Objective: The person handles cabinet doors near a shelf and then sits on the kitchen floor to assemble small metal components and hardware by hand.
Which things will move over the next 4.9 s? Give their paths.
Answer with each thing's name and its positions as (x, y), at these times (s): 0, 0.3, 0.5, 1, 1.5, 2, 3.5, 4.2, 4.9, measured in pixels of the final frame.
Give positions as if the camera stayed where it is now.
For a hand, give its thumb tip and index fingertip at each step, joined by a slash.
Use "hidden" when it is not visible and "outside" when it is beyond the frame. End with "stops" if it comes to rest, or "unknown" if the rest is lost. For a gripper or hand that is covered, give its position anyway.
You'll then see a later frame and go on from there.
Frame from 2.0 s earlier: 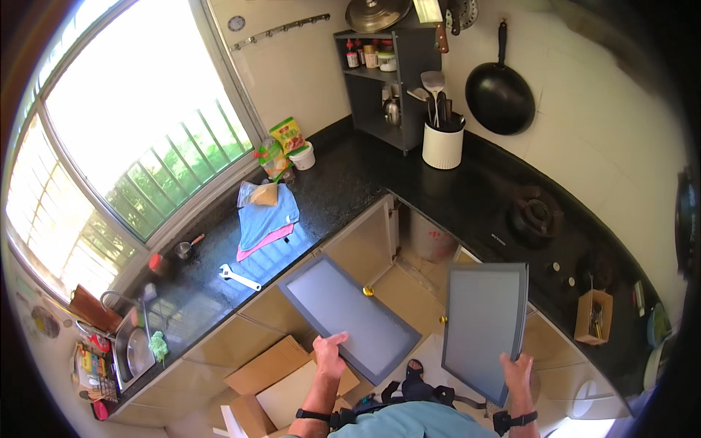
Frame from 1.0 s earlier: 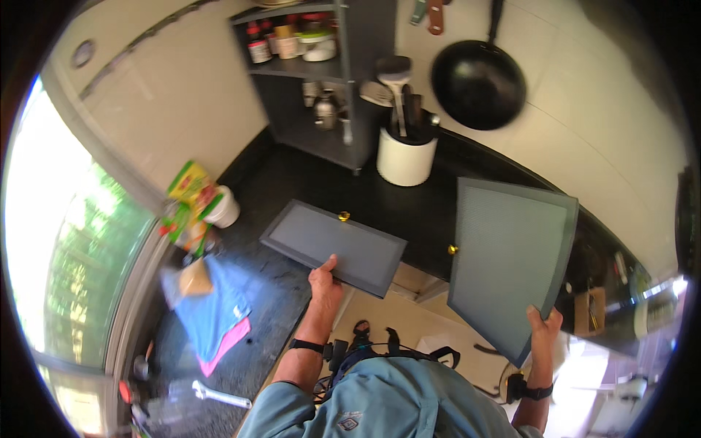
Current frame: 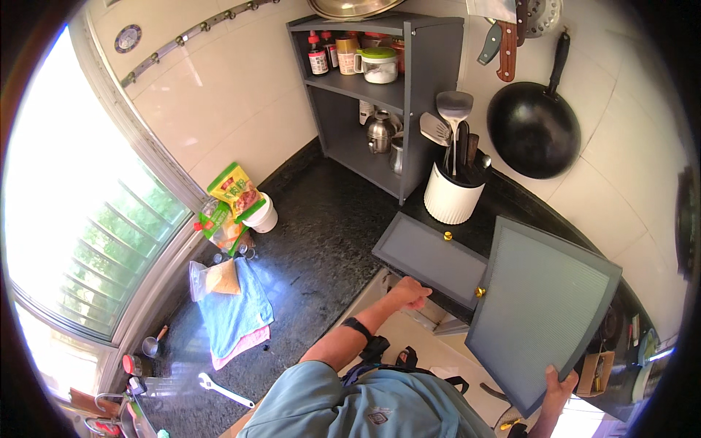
large gray cabinet door with gold knob and hinged panel: (540, 309) (505, 275) (463, 251) (442, 265) (411, 252) (374, 219) (363, 188) (352, 160) (365, 162)
left hand: (431, 290)/(424, 297) (409, 273)/(410, 269) (400, 266)/(403, 262) (381, 282)/(384, 282) (363, 277)/(365, 279) (339, 244)/(348, 245) (345, 224)/(359, 221) (347, 189)/(361, 189) (309, 161)/(302, 149)
right hand: (552, 369)/(561, 366) (541, 332)/(546, 331) (519, 304)/(522, 308) (498, 302)/(498, 299) (464, 280)/(465, 272) (415, 226)/(427, 227) (400, 224)/(411, 221) (380, 171)/(388, 169) (422, 280)/(425, 273)

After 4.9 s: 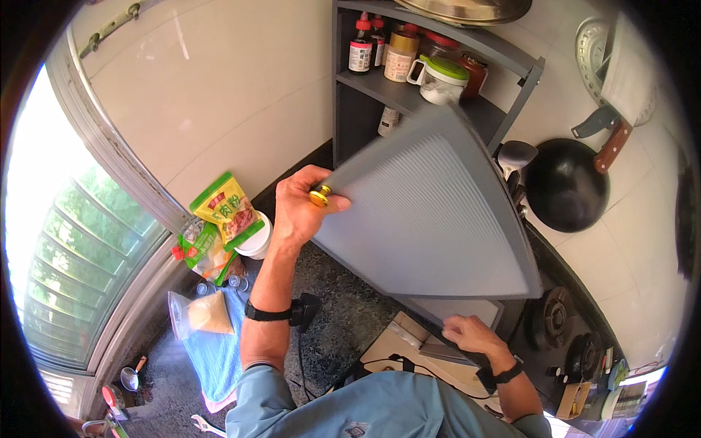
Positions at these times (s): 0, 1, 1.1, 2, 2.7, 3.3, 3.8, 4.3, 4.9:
large gray cabinet door with gold knob and hinged panel: (427, 219) (399, 255) (392, 251) (368, 252) (374, 244) (369, 244) (354, 243) (347, 252) (298, 254)
left hand: (348, 202)/(339, 182) (370, 232)/(385, 202) (341, 226)/(330, 192) (345, 247)/(359, 247) (343, 238)/(359, 236) (334, 242)/(350, 239) (331, 239)/(345, 240) (330, 244)/(345, 243) (304, 252)/(314, 252)
right hand: (446, 332)/(447, 323) (466, 280)/(466, 279) (465, 279)/(466, 278) (437, 305)/(441, 293) (439, 298)/(445, 286) (426, 308)/(435, 296) (441, 384)/(404, 359) outside (535, 392)/(522, 374)

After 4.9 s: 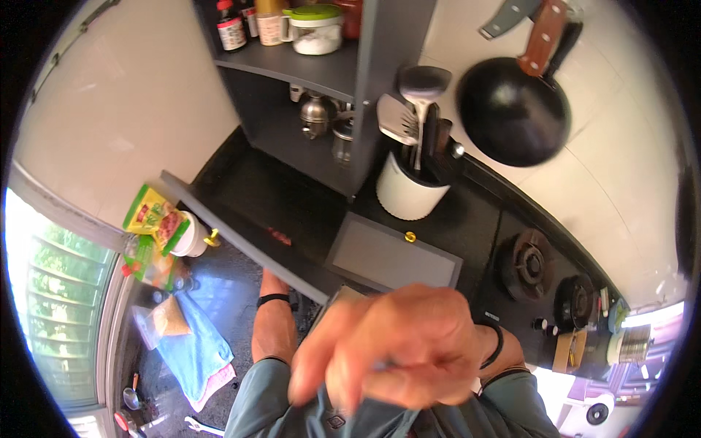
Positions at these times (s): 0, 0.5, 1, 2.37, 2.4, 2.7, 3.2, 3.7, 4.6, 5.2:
large gray cabinet door with gold knob and hinged panel: (257, 235) (317, 175) (319, 129) (311, 132) (295, 126) (302, 126) (308, 124) (312, 122) (314, 122) (318, 126)
left hand: (263, 233)/(272, 232) (288, 193)/(304, 188) (301, 150)/(311, 153) (281, 144)/(282, 149) (276, 137)/(276, 142) (233, 82)/(232, 83) (254, 71)/(247, 72) stops
right hand: (371, 408)/(334, 378) (377, 215)/(378, 199) (376, 132)/(377, 122) (366, 125)/(366, 115) (371, 125)/(371, 116) (372, 127)/(372, 117) (380, 129)/(373, 118) (377, 135)/(372, 120) (381, 136)/(371, 118) (378, 149)/(374, 129)

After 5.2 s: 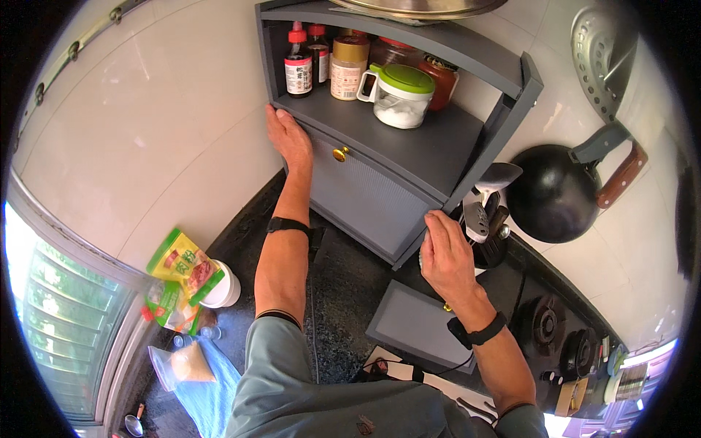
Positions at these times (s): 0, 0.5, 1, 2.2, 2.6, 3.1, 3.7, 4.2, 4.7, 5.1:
large gray cabinet door with gold knob and hinged panel: (361, 197) (363, 198) (360, 197) (358, 196) (358, 196) (356, 196) (361, 197) (350, 201) (323, 214) (317, 240)
left hand: (282, 111)/(269, 106) (282, 112)/(269, 106) (282, 113)/(270, 107) (351, 168)/(325, 148) (362, 158)/(328, 141) (362, 155)/(328, 137) (358, 157)/(325, 141) (335, 171)/(319, 161) (301, 211)/(288, 199) (282, 245)/(272, 233)
right hand: (431, 235)/(433, 216) (434, 231)/(436, 212) (436, 225)/(436, 207) (442, 205)/(478, 176) (442, 205)/(477, 175) (442, 205)/(479, 175) (456, 205)/(479, 185) (470, 221)/(476, 216) (470, 236)/(474, 229) (464, 248)/(467, 240)

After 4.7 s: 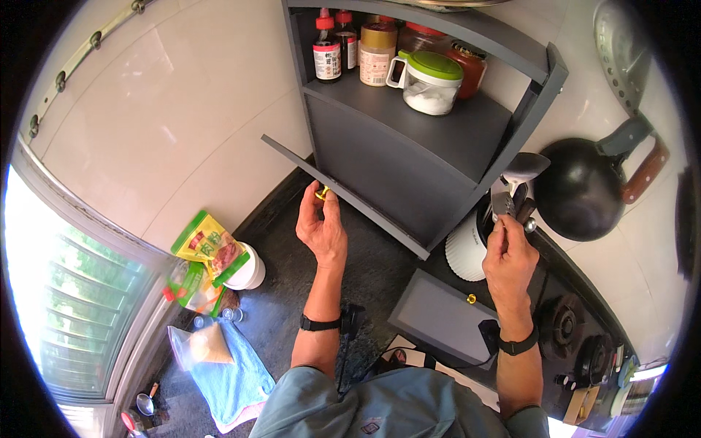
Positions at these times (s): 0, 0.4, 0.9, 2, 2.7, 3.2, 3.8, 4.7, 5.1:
large gray cabinet door with gold knob and hinged panel: (350, 197) (344, 223) (341, 230) (349, 203) (348, 204) (343, 202) (331, 235) (317, 268) (317, 256)
left hand: (328, 194)/(316, 182) (309, 227)/(299, 215) (312, 239)/(304, 232) (328, 200)/(322, 192) (329, 187)/(324, 178) (321, 203)/(313, 193) (289, 257)/(288, 249) (296, 286)/(286, 270) (300, 263)/(296, 253)
right hand: (497, 225)/(502, 217) (491, 237)/(494, 228) (473, 245)/(476, 238) (436, 164)/(417, 152) (434, 167)/(407, 158) (441, 161)/(403, 163) (412, 189)/(379, 185) (393, 255)/(358, 252) (394, 259)/(362, 257)

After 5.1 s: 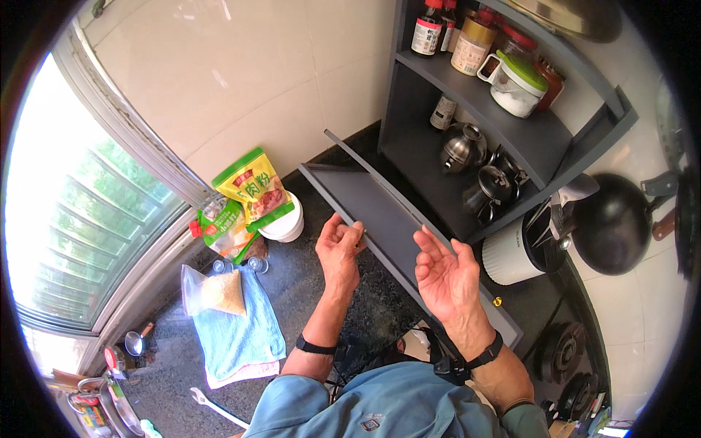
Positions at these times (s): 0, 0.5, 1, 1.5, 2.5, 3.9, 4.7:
small gray cabinet door with gold knob: (495, 319) (495, 319) (495, 319) (495, 319) (495, 319) (495, 319) (476, 328)
large gray cabinet door with gold knob and hinged panel: (378, 219) (385, 214) (385, 227) (385, 234) (382, 238) (385, 260) (395, 241)
left hand: (358, 223)/(352, 212) (371, 197)/(351, 204) (356, 224)/(344, 220) (356, 227)/(348, 217) (349, 235)/(347, 223) (340, 276)/(338, 273) (381, 270)/(378, 265)
right hand: (455, 238)/(424, 229) (437, 252)/(406, 244) (419, 285)/(377, 302) (442, 302)/(447, 276) (428, 302)/(428, 277) (470, 366)/(483, 346) (508, 333)/(515, 329)

